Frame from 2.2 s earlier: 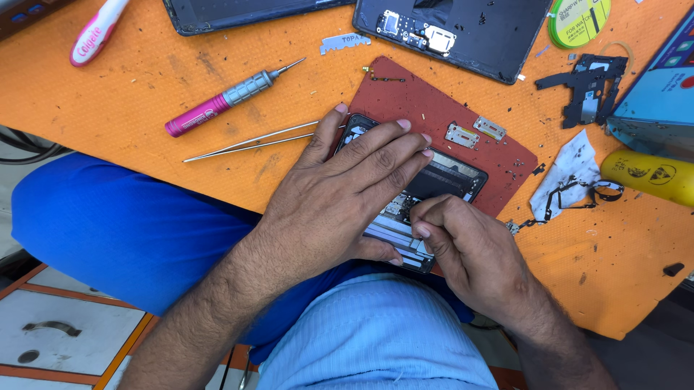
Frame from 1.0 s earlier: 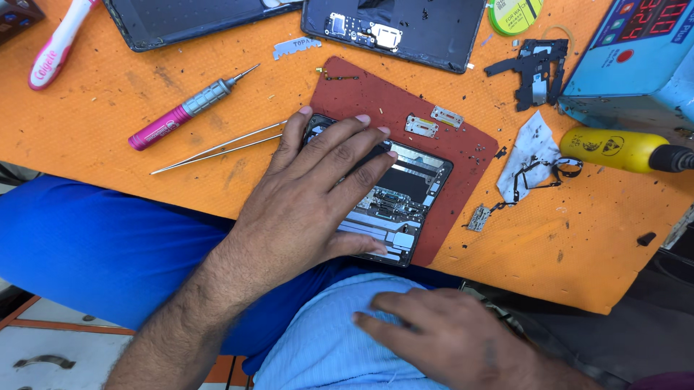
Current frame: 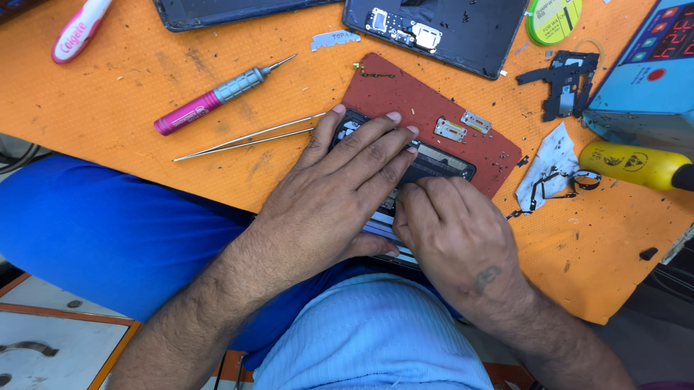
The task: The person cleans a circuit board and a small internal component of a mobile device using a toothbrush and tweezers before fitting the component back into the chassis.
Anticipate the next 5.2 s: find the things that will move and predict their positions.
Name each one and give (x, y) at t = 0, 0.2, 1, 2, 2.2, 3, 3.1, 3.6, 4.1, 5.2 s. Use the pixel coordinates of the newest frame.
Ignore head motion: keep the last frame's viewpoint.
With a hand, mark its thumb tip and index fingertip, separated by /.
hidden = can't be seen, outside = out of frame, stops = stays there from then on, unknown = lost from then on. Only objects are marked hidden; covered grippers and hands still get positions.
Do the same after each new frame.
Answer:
small silver metal component: (493, 225) (493, 225) (493, 225) (493, 225) (493, 225) (493, 225) (493, 225) (493, 225) (493, 225) (498, 267)
left hand: (388, 254)/(408, 150) (385, 255)/(406, 152) (388, 260)/(403, 152) (389, 259)/(403, 154) (389, 260)/(402, 154) (386, 261)/(403, 150) (386, 263)/(402, 151) (382, 255)/(406, 157) (398, 257)/(420, 167) (491, 286)/(490, 243)
right hand: (404, 207)/(409, 195) (405, 209)/(414, 195) (403, 210)/(407, 197) (421, 203)/(421, 181) (410, 214)/(410, 195) (413, 210)/(418, 194) (434, 202)/(438, 180) (386, 242)/(393, 231) (405, 338)/(393, 321) (507, 272)/(528, 276)

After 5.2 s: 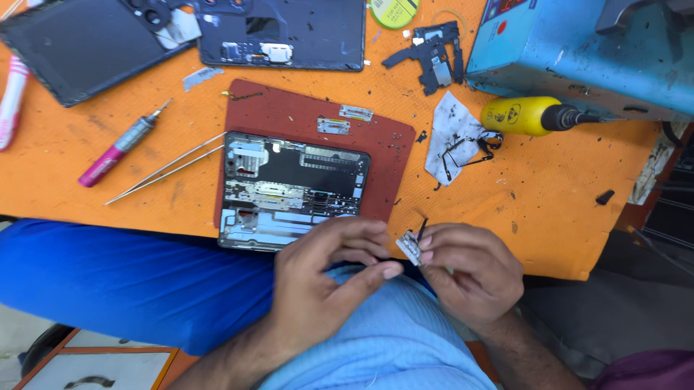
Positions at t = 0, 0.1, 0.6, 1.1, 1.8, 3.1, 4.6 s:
pink and white toothbrush: (15, 85) (15, 85) (15, 85) (30, 84) (13, 101) (302, 251) (337, 228)
small silver metal component: (410, 248) (402, 245) (396, 243) (393, 210) (371, 199) (369, 193) (378, 261)
left hand: (390, 267)/(375, 226) (400, 262)/(393, 228) (373, 258)/(374, 236) (34, 112)/(7, 84) (12, 119)/(2, 111) (287, 276)/(306, 244) (359, 277)/(359, 269)
right hand: (420, 251)/(433, 250) (407, 258)/(423, 256) (398, 250)/(402, 233) (411, 214)/(401, 197) (391, 204)/(381, 190) (379, 202)/(373, 193) (387, 268)/(379, 258)

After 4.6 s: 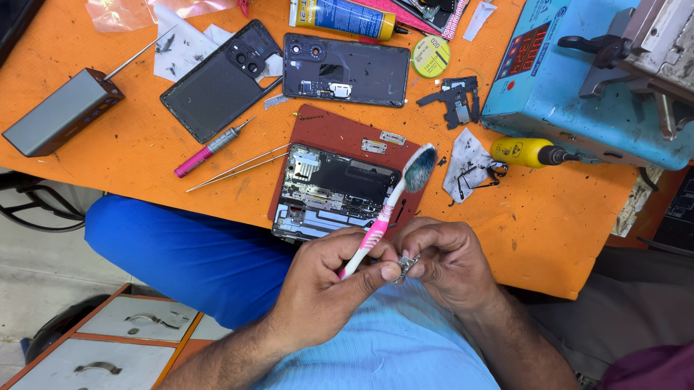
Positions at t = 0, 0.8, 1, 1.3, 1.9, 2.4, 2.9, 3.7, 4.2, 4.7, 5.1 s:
pink and white toothbrush: (378, 227) (365, 253) (361, 252) (345, 229) (329, 221) (318, 216) (301, 206) (258, 261) (305, 264) (302, 266) (319, 267)
small silver metal component: (406, 264) (427, 215) (415, 207) (394, 182) (376, 180) (362, 171) (342, 173) (387, 220) (384, 211) (403, 216) (402, 220)
left hand: (393, 271)/(392, 266) (342, 284)/(367, 248) (334, 282)/(367, 248) (323, 253)/(347, 227) (301, 241)/(329, 216) (296, 229)/(318, 208) (291, 210)/(299, 187) (274, 262)/(272, 244) (321, 274)/(351, 244) (310, 271)/(339, 233) (326, 270)/(361, 238)
right hand: (414, 270)/(407, 261) (434, 225)/(423, 219) (421, 222)/(412, 212) (404, 194)/(399, 182) (386, 192)/(381, 179) (374, 181)/(369, 169) (350, 185)/(343, 176) (397, 226)/(391, 215) (397, 221)/(390, 214) (415, 221)/(407, 213) (388, 236)/(384, 221)

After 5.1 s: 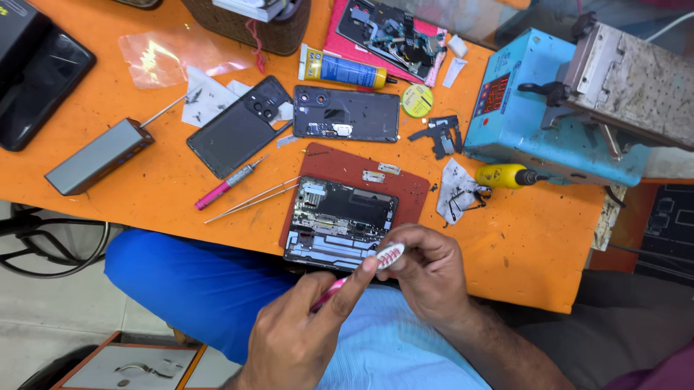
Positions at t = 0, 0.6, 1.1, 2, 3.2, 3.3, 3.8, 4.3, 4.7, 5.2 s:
pink and white toothbrush: (340, 284) (359, 286) (336, 294) (325, 271) (340, 286) (352, 275) (359, 285) (333, 292) (351, 300) (339, 303)
small silver metal component: (408, 242) (406, 248) (413, 244) (382, 260) (403, 249) (394, 249) (417, 254) (412, 251) (415, 264) (426, 279)
left hand: (339, 291)/(375, 258) (356, 304)/(386, 274) (335, 304)/(368, 269) (369, 271)/(361, 258) (341, 294)/(375, 257) (351, 297)/(382, 259) (357, 310)/(394, 276) (331, 314)/(368, 272) (344, 309)/(380, 286) (338, 324)/(385, 297)
right hand: (395, 258)/(390, 245) (417, 262)/(412, 251) (423, 250)/(416, 242) (405, 283)/(392, 231) (402, 263)/(398, 240) (405, 261)/(402, 242) (422, 273)/(418, 249) (419, 262)/(413, 237) (420, 270)/(416, 253) (431, 281)/(426, 267)

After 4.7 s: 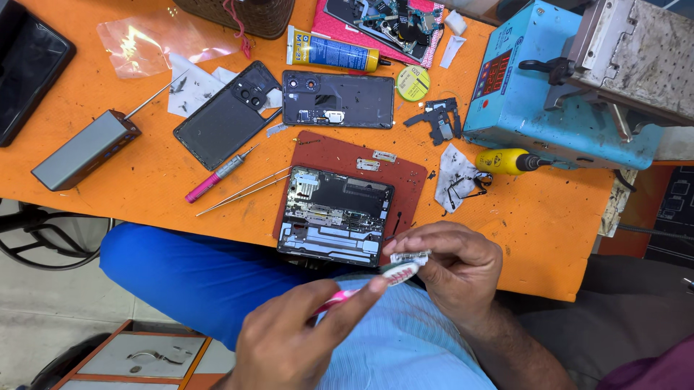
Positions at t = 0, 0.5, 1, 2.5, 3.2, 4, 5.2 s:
pink and white toothbrush: (343, 297) (331, 300) (327, 288) (340, 277) (334, 264) (351, 255) (351, 287)
small silver metal component: (411, 258) (422, 273) (407, 268) (388, 247) (398, 265) (407, 278) (413, 238)
left hand: (338, 305)/(371, 282) (331, 321)/(376, 293) (308, 295)/(345, 265) (379, 257)/(343, 269) (386, 278)/(381, 266) (395, 282)/(398, 283) (353, 297)/(389, 265)
right hand: (416, 263)/(411, 246) (427, 275)/(422, 261) (416, 271)/(409, 257) (398, 256)/(394, 234) (408, 269)/(405, 259) (419, 282)/(411, 275) (420, 249)/(409, 237)

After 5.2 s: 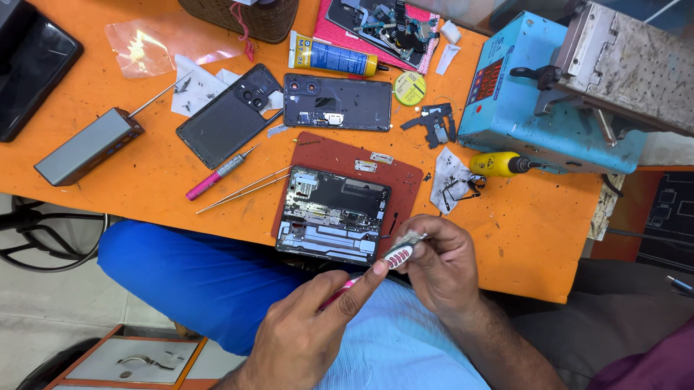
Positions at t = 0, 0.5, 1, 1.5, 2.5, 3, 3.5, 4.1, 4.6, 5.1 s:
pink and white toothbrush: (349, 285) (322, 294) (351, 289) (360, 288) (368, 273) (379, 271) (390, 263) (357, 246) (367, 259) (360, 280)
small silver metal component: (410, 238) (430, 242) (416, 244) (423, 248) (422, 235) (429, 242) (435, 249) (395, 251) (402, 261) (408, 255)
left hand: (351, 295)/(387, 263) (321, 302)/(345, 273) (344, 302)/(387, 270) (356, 305)/(394, 274) (361, 297)/(402, 264) (378, 289)/(411, 256) (381, 280)/(406, 244) (383, 282)/(354, 204) (385, 268)/(372, 218) (352, 303)/(388, 272)
right hand: (416, 249)/(406, 238) (439, 246)/(430, 241) (421, 253)/(411, 245) (428, 261)/(418, 247) (430, 249)/(424, 239) (431, 252)/(436, 243) (431, 253)/(440, 251) (403, 272)/(402, 258) (414, 273)/(396, 247) (413, 272)/(404, 247)

